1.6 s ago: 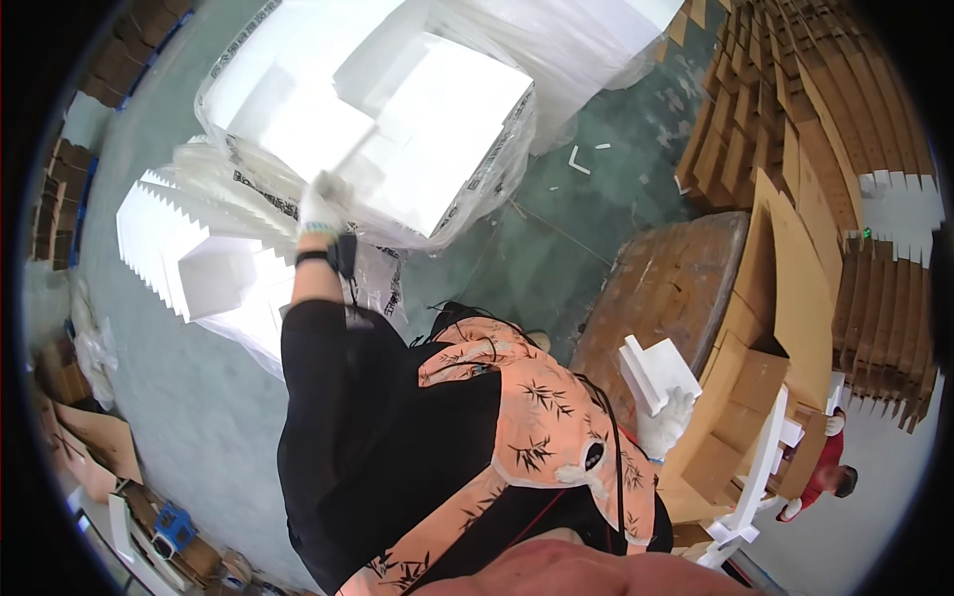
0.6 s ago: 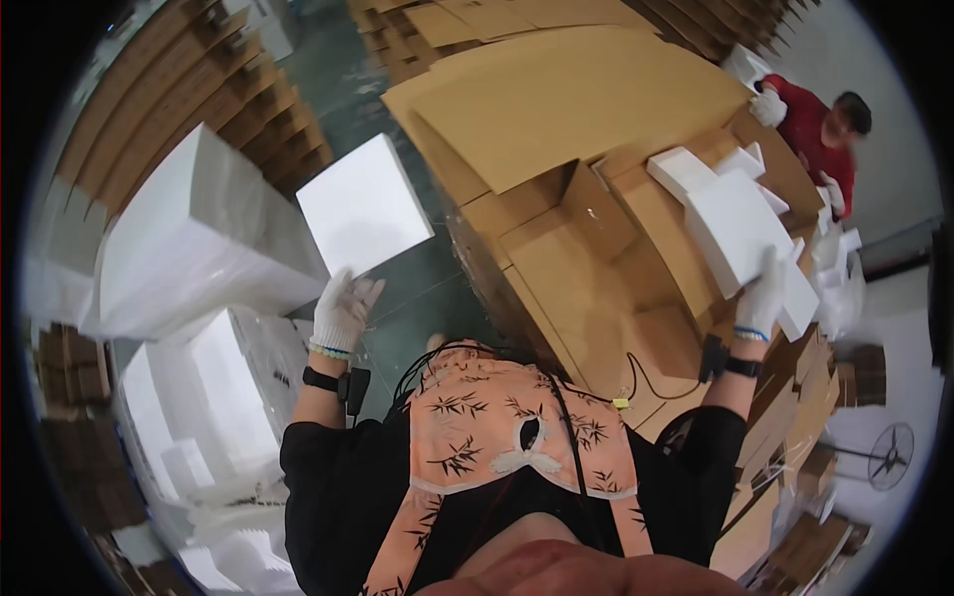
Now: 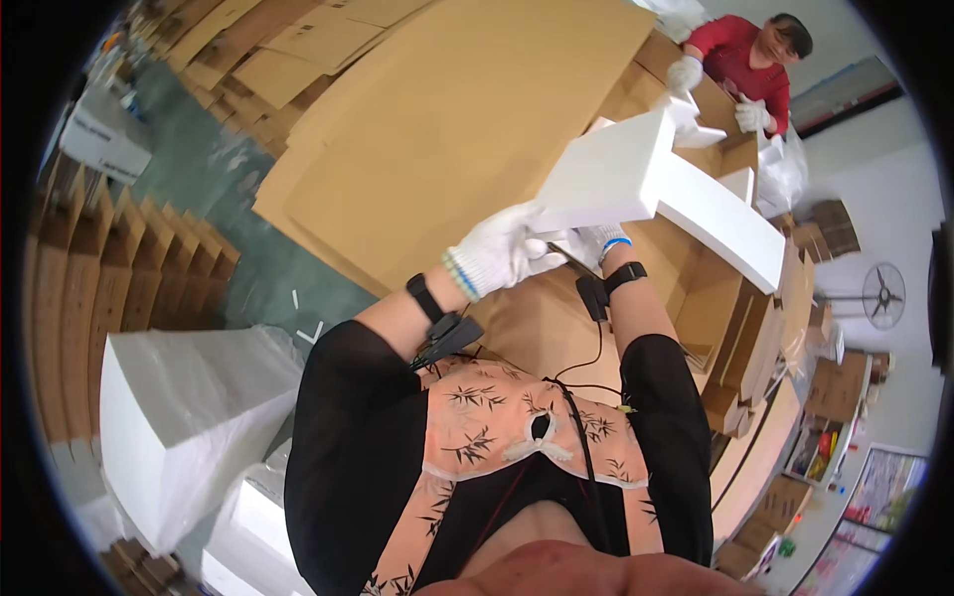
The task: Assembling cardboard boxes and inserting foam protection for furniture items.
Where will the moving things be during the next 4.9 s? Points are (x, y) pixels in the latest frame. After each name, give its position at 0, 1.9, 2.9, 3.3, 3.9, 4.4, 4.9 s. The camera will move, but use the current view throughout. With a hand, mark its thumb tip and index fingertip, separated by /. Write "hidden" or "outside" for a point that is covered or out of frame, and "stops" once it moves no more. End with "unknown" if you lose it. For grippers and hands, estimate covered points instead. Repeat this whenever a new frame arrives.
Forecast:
small square white foam board: (604, 176) (669, 265) stops
long creased cardboard strip: hidden (742, 429) (742, 429) (758, 416) (755, 425) (774, 436) (759, 326)
left hand: (529, 203)/(554, 213) (651, 258)/(665, 245) (587, 386)/(595, 350) (580, 380)/(592, 332) (583, 367)/(598, 316) (585, 372)/(599, 321) (625, 393)/(616, 361)
right hand: (569, 216)/(567, 198) (677, 437)/(691, 433) (725, 495)/(727, 505) (732, 493)/(735, 500) (730, 501)/(734, 501) (770, 508)/(772, 509) (750, 487)/(754, 483)

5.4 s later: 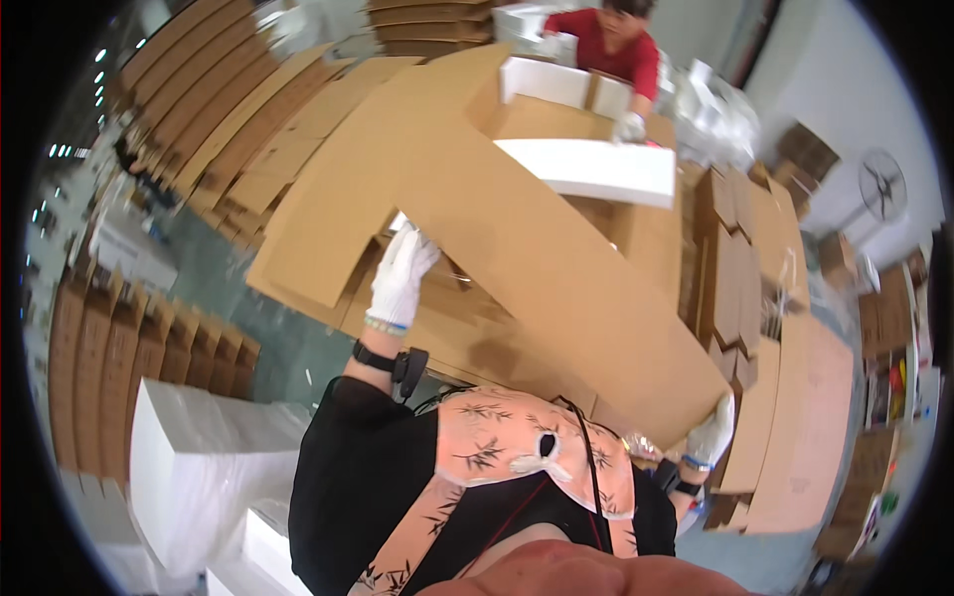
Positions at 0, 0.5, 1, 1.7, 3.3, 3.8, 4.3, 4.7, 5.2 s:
long creased cardboard strip: (544, 276) (506, 276) (496, 288) (504, 240) (491, 238) (491, 230) (496, 215) (476, 222) (482, 235)
left hand: (409, 238)/(417, 224) (364, 235)/(370, 227) (349, 222)/(351, 235) (347, 210)/(351, 223) (356, 222)/(357, 222) (360, 217)/(364, 216) (348, 211)/(351, 209) (358, 210)/(357, 213) (390, 172)/(390, 158)
right hand: (728, 395)/(717, 379) (678, 385)/(663, 373) (640, 364)/(630, 345) (608, 287)/(615, 276) (611, 288)/(618, 278) (609, 282)/(617, 278) (624, 272)/(632, 264) (593, 282)/(603, 272) (595, 280)/(607, 271)

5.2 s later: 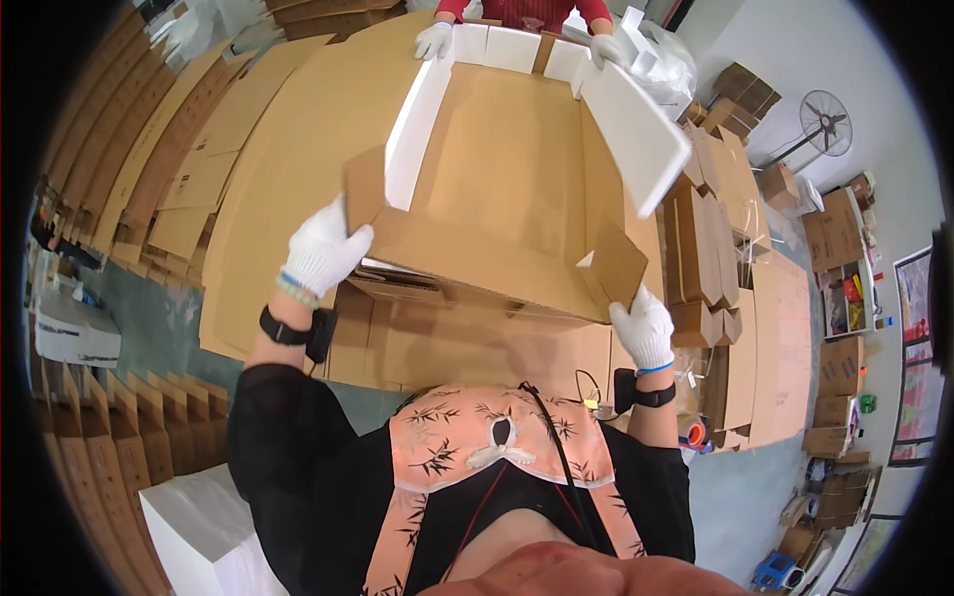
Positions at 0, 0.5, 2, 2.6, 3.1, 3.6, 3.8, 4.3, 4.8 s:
long creased cardboard strip: (484, 268) (478, 273) (478, 290) stops
large white foam sheet: (179, 544) (179, 544) (179, 544) outside (137, 506) (400, 164) (586, 135) (702, 181) (539, 130)
left hand: (362, 218)/(354, 195) (381, 254)/(371, 246) (227, 567)/(226, 581) (220, 594)/(228, 592) (202, 509)/(202, 497) (441, 476)/(446, 441) (482, 424)/(488, 391) (457, 329)/(461, 313) (456, 264)/(451, 253)
right hand: (620, 304)/(629, 291) (581, 284)/(587, 284) (431, 482)/(432, 467) (412, 501)/(413, 492) (378, 505)/(373, 493) (578, 439)/(568, 400) (660, 403)/(645, 371) (685, 358)/(695, 339) (570, 269)/(575, 237)

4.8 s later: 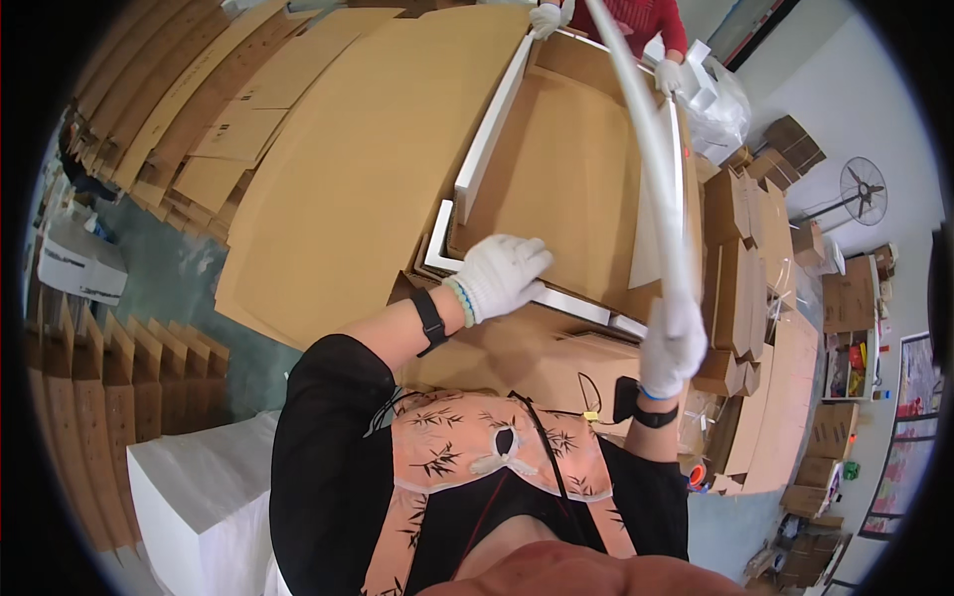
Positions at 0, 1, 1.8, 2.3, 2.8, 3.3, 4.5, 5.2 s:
large white foam sheet: (653, 164) (552, 179) (572, 223) (572, 223) hidden hidden hidden hidden
printed cardboard carton: (522, 186) (522, 186) (522, 186) (570, 249) (577, 258) (524, 180) hidden hidden
printed cardboard carton: hidden hidden hidden (348, 260) (341, 237) (307, 249) (350, 228) (401, 205)
left hand: (545, 282)/(541, 270) (334, 328)/(332, 315) (354, 428)/(356, 426) (321, 372)/(307, 369) (292, 343)/(298, 344) (285, 341)/(304, 352) (268, 329)/(283, 329) (214, 291)/(221, 282)
right hand: (659, 309)/(674, 280) (510, 301)/(488, 288) (628, 342)/(623, 331) (625, 422)/(626, 401) (569, 461)/(579, 439) (513, 457)/(517, 435) (379, 341)/(392, 333) (387, 292)/(414, 286)

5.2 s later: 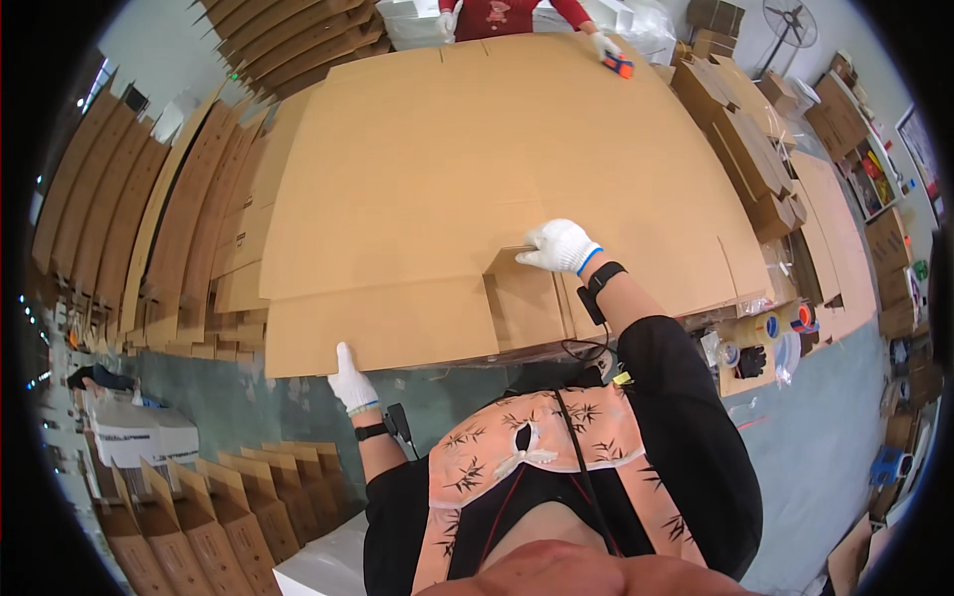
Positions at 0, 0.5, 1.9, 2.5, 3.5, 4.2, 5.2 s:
printed cardboard carton: (499, 186) (537, 163) (685, 161) (699, 159) (690, 159) (674, 150) (677, 157)
orange and blue tape dispenser: (803, 317) (803, 317) (803, 317) (803, 317) (803, 317) (800, 308) (761, 188)
left hand: (339, 345)/(340, 339) (409, 300)/(390, 284) (627, 181)/(617, 201) (629, 180)/(619, 200) (617, 175)/(585, 158) (646, 179)/(650, 147) (644, 194)/(647, 159)
right hand: (522, 260)/(537, 250) (600, 243)/(603, 233) (725, 214)/(743, 207) (768, 198)/(772, 197) (739, 189)/(741, 183) (801, 304)/(799, 323) (758, 176)/(748, 169)

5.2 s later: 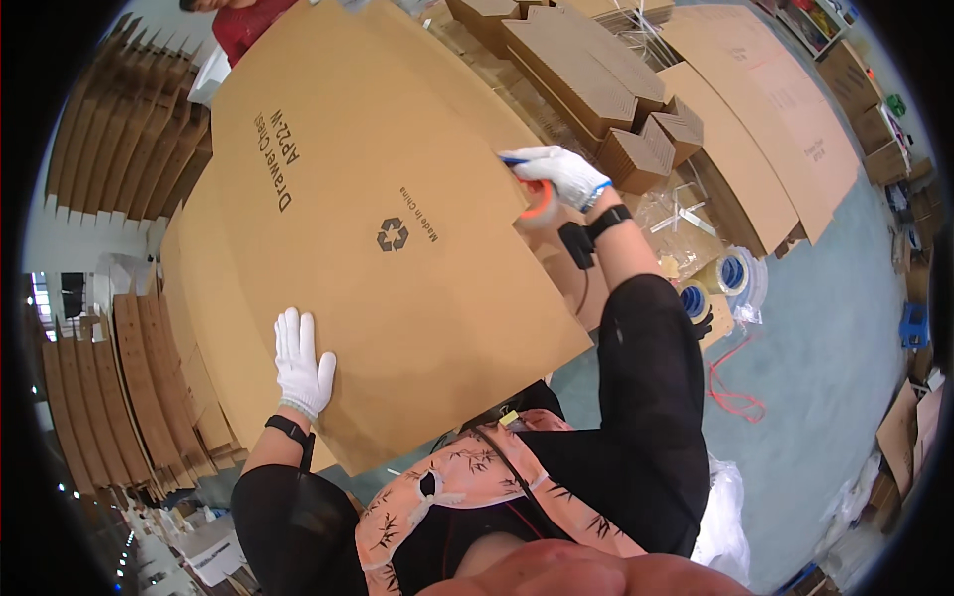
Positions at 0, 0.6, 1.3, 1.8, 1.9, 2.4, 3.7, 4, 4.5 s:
printed cardboard carton: (373, 238) (329, 271) (291, 322) (272, 329) (275, 330) (291, 338) (339, 213) (333, 215) (334, 221)
orange and blue tape dispenser: (532, 194) (386, 345) (306, 439) (309, 425) (323, 455) (561, 445) (748, 269) stops
folded cardboard corner piece: hidden hidden hidden hidden hidden hidden (641, 145) (641, 145) (647, 180)
left hand: (325, 357)/(304, 317) (326, 369)/(310, 327) (325, 360)/(310, 318) (308, 383)/(294, 346) (310, 386)/(298, 347) (341, 414)/(323, 380) (283, 487)/(292, 465) (298, 466)/(308, 453) (284, 468)/(282, 481)
right hand: (520, 175)/(505, 164) (489, 324)/(492, 307) (310, 430)/(309, 411) (303, 408)/(310, 401) (320, 439)/(323, 433) (556, 446)/(560, 426) (745, 264)/(756, 272) (675, 202)/(693, 175) (665, 197)/(669, 170)

